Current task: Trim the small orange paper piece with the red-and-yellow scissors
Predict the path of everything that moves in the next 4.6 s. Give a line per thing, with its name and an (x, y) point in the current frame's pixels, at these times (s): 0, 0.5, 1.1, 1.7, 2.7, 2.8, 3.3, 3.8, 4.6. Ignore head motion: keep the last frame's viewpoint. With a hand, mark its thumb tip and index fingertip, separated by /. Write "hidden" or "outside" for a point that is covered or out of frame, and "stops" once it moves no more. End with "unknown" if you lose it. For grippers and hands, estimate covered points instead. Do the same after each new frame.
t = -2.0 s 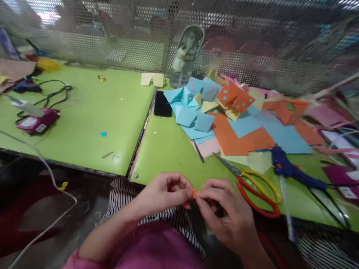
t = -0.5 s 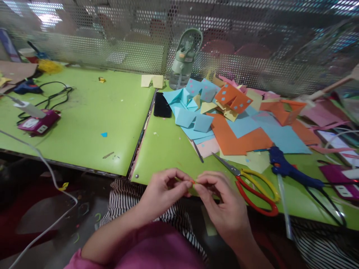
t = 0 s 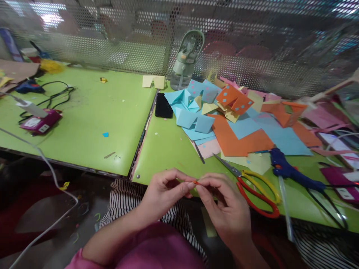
small orange paper piece: (195, 182) (195, 189) (188, 165) (185, 161) (206, 195) (205, 195) hidden hidden hidden
red-and-yellow scissors: (245, 181) (245, 181) (242, 179) (240, 208) (229, 183) (228, 184) (226, 192) (270, 220) (276, 229)
left hand: (196, 185)/(194, 184) (194, 190)/(193, 190) (188, 164)/(184, 169) (185, 160)/(182, 164) (201, 194)/(204, 192) (203, 194)/(204, 192) (198, 193)/(197, 196) (171, 215)/(173, 220) (173, 222)/(173, 217)
right hand: (200, 185)/(199, 187) (199, 189)/(199, 195) (249, 190)/(245, 173) (235, 205)/(225, 202) (206, 189)/(206, 179) (204, 190)/(206, 179) (204, 193)/(205, 191) (252, 223)/(243, 213) (256, 234)/(243, 227)

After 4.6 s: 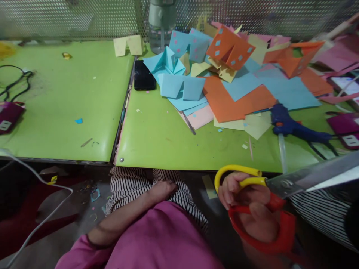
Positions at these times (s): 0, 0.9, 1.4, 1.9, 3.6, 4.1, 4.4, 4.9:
small orange paper piece: hidden (181, 147) (180, 145) (179, 141) (179, 156) (178, 157) (174, 152) (200, 159)
red-and-yellow scissors: (275, 191) (227, 190) (211, 190) (209, 185) (213, 191) (210, 193) (227, 194) (239, 156)
left hand: (174, 194)/(174, 190) (179, 146)/(180, 141) (179, 144)/(181, 141) (179, 140)/(180, 137) (181, 158)/(182, 150) (180, 157)/(173, 157) (178, 151)/(171, 154) (197, 160)/(195, 162)

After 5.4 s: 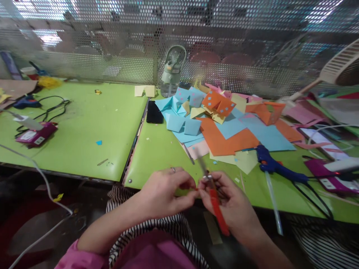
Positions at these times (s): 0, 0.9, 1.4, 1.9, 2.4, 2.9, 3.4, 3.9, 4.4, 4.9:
small orange paper piece: (197, 190) (194, 182) (196, 163) (198, 145) (189, 142) (185, 139) (185, 145) (188, 148) stops
red-and-yellow scissors: (212, 191) (225, 184) (202, 188) (223, 139) (209, 143) (215, 170) (216, 175) stops
left hand: (195, 194)/(193, 190) (192, 181)/(187, 181) (190, 185)/(191, 184) (197, 146)/(198, 147) (186, 144)/(186, 146) (186, 133)/(183, 143) (186, 141)/(184, 148) (189, 143)/(186, 151) (188, 147)/(186, 151) (190, 147)/(186, 152)
right hand: (197, 190)/(202, 184) (193, 180)/(202, 183) (198, 192)/(201, 181) (198, 141)/(207, 141) (188, 142)/(198, 142) (211, 185)/(212, 164) (208, 191)/(211, 165) (210, 190)/(213, 167) (214, 184)/(213, 170) (217, 182)/(214, 172)

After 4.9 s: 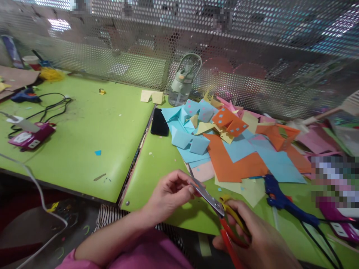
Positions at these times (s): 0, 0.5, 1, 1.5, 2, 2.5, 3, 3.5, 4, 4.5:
small orange paper piece: (196, 187) (195, 186) (194, 190) hidden hidden hidden hidden (188, 181) (182, 181) (197, 168)
red-and-yellow scissors: (224, 214) (225, 214) (223, 216) (225, 218) (223, 217) (223, 217) (223, 218) (229, 207) (230, 193) (232, 181)
left hand: (198, 187)/(192, 187) (196, 184)/(193, 186) (198, 190)/(191, 191) (197, 191)/(190, 192) (196, 195)/(191, 194) (197, 195)/(191, 193) (196, 194)/(189, 193) (190, 178)/(184, 183) (185, 180)/(179, 180) (198, 169)/(193, 170)
right hand: (222, 225)/(220, 211) (218, 230)/(224, 202) (216, 231)/(221, 203) (218, 230)/(225, 211) (214, 233)/(222, 204) (213, 234)/(222, 209) (216, 234)/(221, 213) (220, 218)/(227, 207) unknown

